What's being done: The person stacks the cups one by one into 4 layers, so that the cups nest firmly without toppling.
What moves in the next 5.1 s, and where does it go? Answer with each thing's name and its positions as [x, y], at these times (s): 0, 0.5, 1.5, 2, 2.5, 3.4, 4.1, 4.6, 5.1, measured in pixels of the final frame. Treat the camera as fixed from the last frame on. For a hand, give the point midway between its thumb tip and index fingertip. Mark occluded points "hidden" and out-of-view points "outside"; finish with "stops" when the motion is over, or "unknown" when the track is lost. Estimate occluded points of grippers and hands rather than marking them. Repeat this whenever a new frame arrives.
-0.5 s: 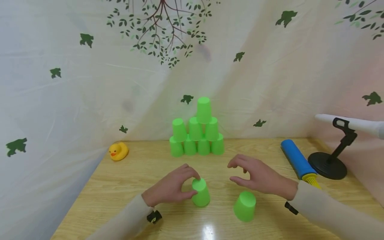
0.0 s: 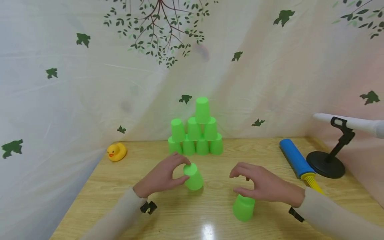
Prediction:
green plastic cup: [193, 177] [179, 133] [182, 111] stops
green plastic cup: [244, 207] [244, 207] [244, 206] [243, 206] [243, 206] [238, 192] [226, 136] [211, 108] [196, 92]
left hand: [190, 171] [175, 129] [179, 104] [182, 104] [182, 103] [172, 111] [169, 125] [171, 128] [170, 132]
right hand: [233, 184] [245, 201] [246, 204] [246, 204] [246, 204] [241, 189] [232, 131] [216, 101] [197, 83]

